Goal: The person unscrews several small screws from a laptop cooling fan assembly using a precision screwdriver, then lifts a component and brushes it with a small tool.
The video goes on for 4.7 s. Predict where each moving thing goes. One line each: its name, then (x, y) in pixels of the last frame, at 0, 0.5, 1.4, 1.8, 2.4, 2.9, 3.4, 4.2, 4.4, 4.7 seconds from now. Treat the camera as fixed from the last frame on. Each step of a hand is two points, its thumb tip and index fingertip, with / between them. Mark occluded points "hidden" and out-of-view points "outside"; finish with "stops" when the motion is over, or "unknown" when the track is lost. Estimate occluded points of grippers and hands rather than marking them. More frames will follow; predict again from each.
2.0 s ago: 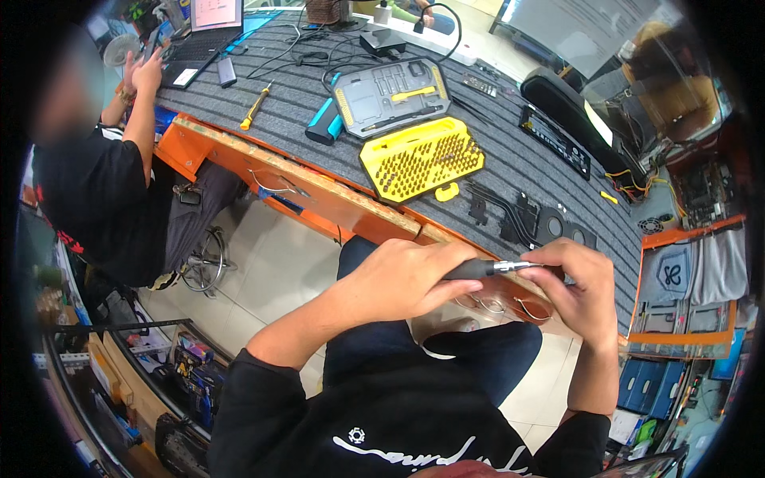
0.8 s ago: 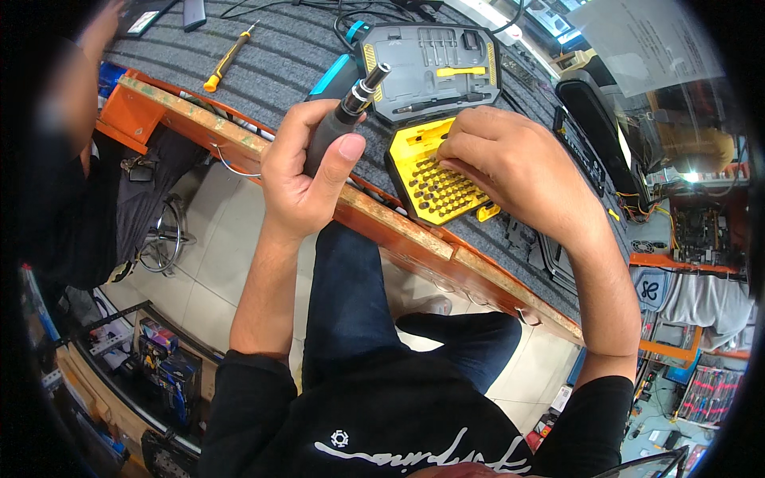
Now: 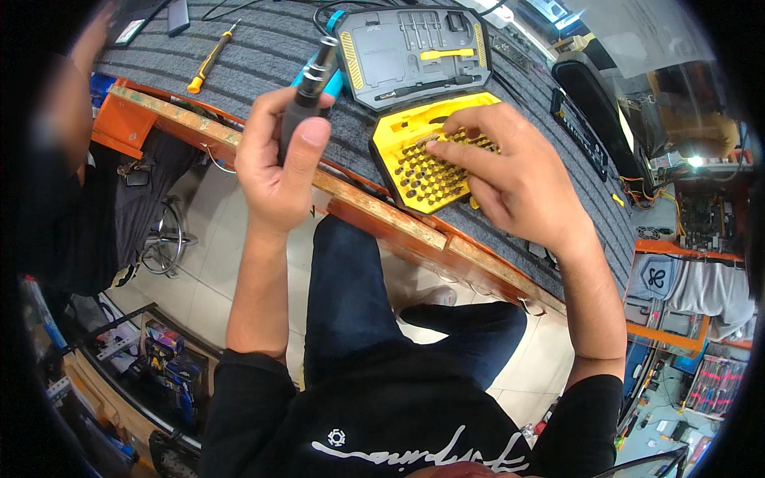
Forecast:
black precision screwdriver: (304, 105) (496, 90) (613, 279) (615, 298) (598, 309) (586, 313) (621, 301) (610, 294) (610, 290) (613, 296)
black and yellow screwdriver bit case: (427, 110) (427, 110) (427, 110) (427, 110) (427, 110) (427, 110) (382, 81) (451, 115) (408, 89) (437, 99)
small metal screwdriver bit: hidden hidden hidden (521, 226) (552, 292) (552, 303) (612, 277) (598, 272) (592, 263) (595, 270)
left hand: (309, 127)/(312, 102) (544, 162)/(517, 88) (388, 136)/(389, 122) (512, 224)/(516, 215) (550, 292)/(537, 278) (540, 295)/(539, 283) (357, 35)/(330, 2) (452, 177)/(485, 102) (421, 147)/(450, 74) (432, 157)/(468, 79)
right hand: (474, 168)/(447, 144) (493, 185)/(510, 128) (627, 293)/(623, 279) (630, 308)/(628, 293) (607, 321)/(617, 297) (592, 328)/(603, 307) (625, 312)/(628, 299) (616, 304)/(619, 294) stops

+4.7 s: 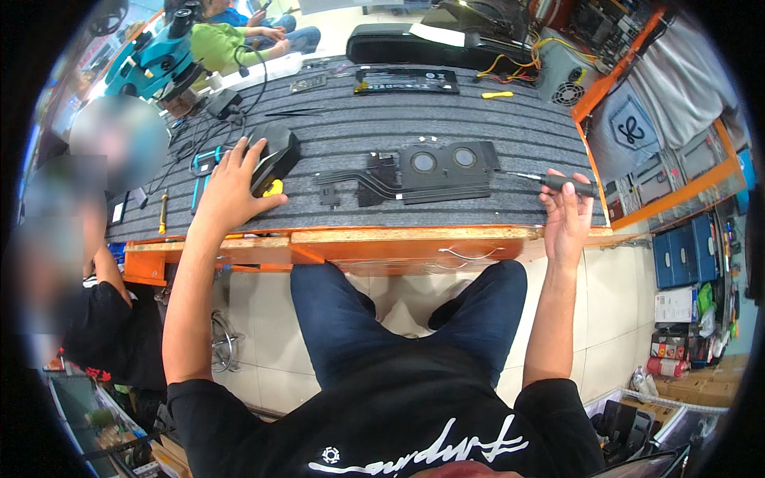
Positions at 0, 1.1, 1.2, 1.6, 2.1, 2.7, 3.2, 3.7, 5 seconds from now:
black precision screwdriver: (558, 183) (496, 103) (495, 103) (493, 104) (491, 102) (480, 106) (481, 106) (478, 103) (520, 82)
small metal screwdriver bit: (513, 173) (472, 130) (473, 129) (471, 130) (473, 124) (470, 126) (469, 126) (465, 125) (476, 86)
left hand: (278, 196)/(264, 139) (425, 231)/(441, 179) (428, 225)/(441, 173) (430, 228)/(441, 175) (455, 244)/(465, 189) (500, 253)/(490, 174) (500, 251)/(489, 176) unknown
right hand: (569, 187)/(575, 171) (490, 125)/(510, 67) (490, 120)/(512, 65) (488, 118)/(510, 63) (479, 111)/(489, 71) (468, 100)/(486, 93) (478, 108)/(486, 100) (479, 111)/(484, 106) (524, 87)/(518, 73)

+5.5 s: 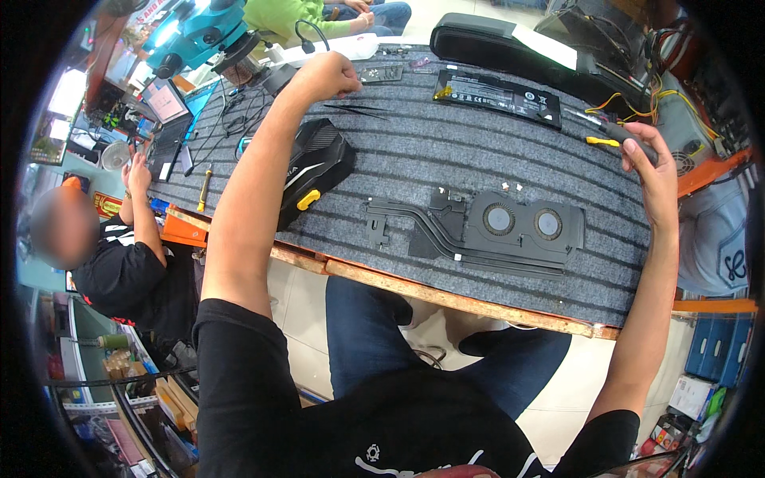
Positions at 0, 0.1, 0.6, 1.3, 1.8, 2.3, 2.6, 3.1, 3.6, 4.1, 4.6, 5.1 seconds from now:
black precision screwdriver: (620, 134) (621, 134) (620, 134) (613, 135) (630, 133) (620, 178) (607, 209) (611, 204) (605, 227) (599, 228) (599, 231) (592, 238)
small metal screwdriver bit: (576, 114) (577, 113) (574, 112) (569, 117) (577, 119) (578, 208) (572, 236) (575, 233) (566, 247) (564, 243) (569, 238) (563, 246)
left hand: (356, 87)/(346, 87) (359, 85)/(349, 85) (399, 65)/(393, 62) (372, 85)/(366, 86) (370, 63)/(366, 57) (477, 219)/(490, 169) (483, 293)/(525, 234) (491, 304)/(527, 246) (470, 396)/(470, 371) (443, 382)/(438, 382) (434, 401)/(431, 399) (425, 376)/(426, 369)
right hand: (628, 139)/(624, 125) (625, 141)/(622, 126) (625, 140)/(621, 126) (622, 141)/(619, 129) (653, 140)/(640, 122) (619, 180)/(622, 142) (593, 237)/(604, 192) (597, 232)/(604, 191) (603, 246)/(616, 197) (588, 251)/(601, 200) (595, 262)/(604, 233) (590, 264)/(601, 234)

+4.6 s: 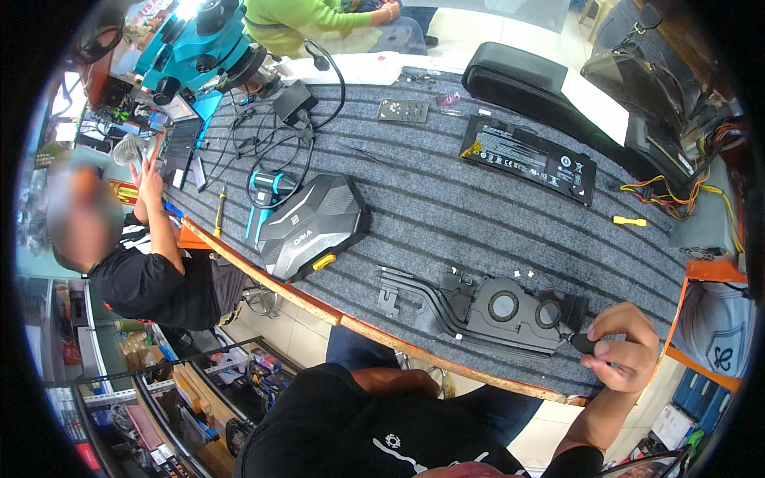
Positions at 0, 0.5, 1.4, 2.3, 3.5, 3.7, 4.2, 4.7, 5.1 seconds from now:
left hand: (430, 405)/(428, 401) (426, 380)/(427, 373) (396, 96)/(403, 82) (396, 96)/(400, 85) (395, 117)/(394, 109) (397, 120)/(396, 112) (389, 103)/(386, 97) (394, 102)/(393, 96) (394, 95)/(392, 89)
right hand: (574, 369)/(590, 352) (571, 367)/(588, 349) (583, 352)/(605, 335) (579, 358)/(600, 344) (577, 360)/(597, 347) unknown

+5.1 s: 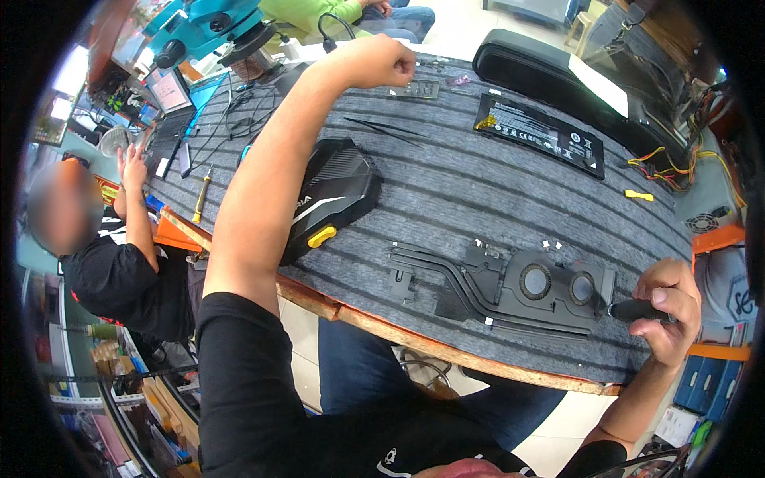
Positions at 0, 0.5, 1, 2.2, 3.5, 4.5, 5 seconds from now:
black precision screwdriver: (633, 311) (643, 291) (647, 293) (640, 294) (605, 288) stops
small metal screwdriver bit: (596, 313) (606, 307) (608, 311) (598, 305) (560, 302) stops
left hand: (405, 79)/(403, 75) (504, 99)/(505, 83) (517, 187)/(517, 181) (510, 215)/(511, 201) (527, 223)/(529, 207) (530, 221)/(532, 207) (528, 225)/(535, 209)
right hand: (622, 347)/(649, 296) (648, 293)/(665, 275) (639, 297)/(647, 271) (649, 303)/(652, 281) (615, 293)/(616, 271) (606, 303)/(605, 283) (605, 294)/(600, 278)

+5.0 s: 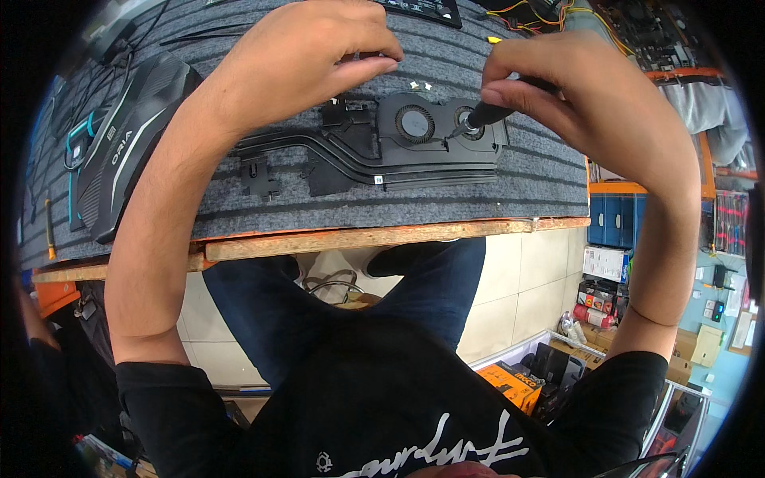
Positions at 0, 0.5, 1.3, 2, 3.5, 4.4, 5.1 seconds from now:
black precision screwdriver: (496, 108) (506, 95) (512, 57) (500, 71) (493, 66) (497, 59) (494, 49)
small metal screwdriver bit: (452, 135) (451, 127) (441, 82) (450, 98) (447, 101) (446, 100) (426, 91)
left hand: (379, 70)/(383, 53) (383, 85)/(389, 70) (383, 86)/(382, 72) (376, 73)/(375, 61) (377, 69)/(373, 55) (378, 70)/(374, 56) (385, 83)/(386, 69)
right hand: (501, 110)/(489, 93) (527, 106)/(507, 82) (525, 74)/(517, 44) (506, 78)/(497, 55) (499, 52)/(490, 36) (489, 62)/(485, 44) (510, 54)/(509, 34)

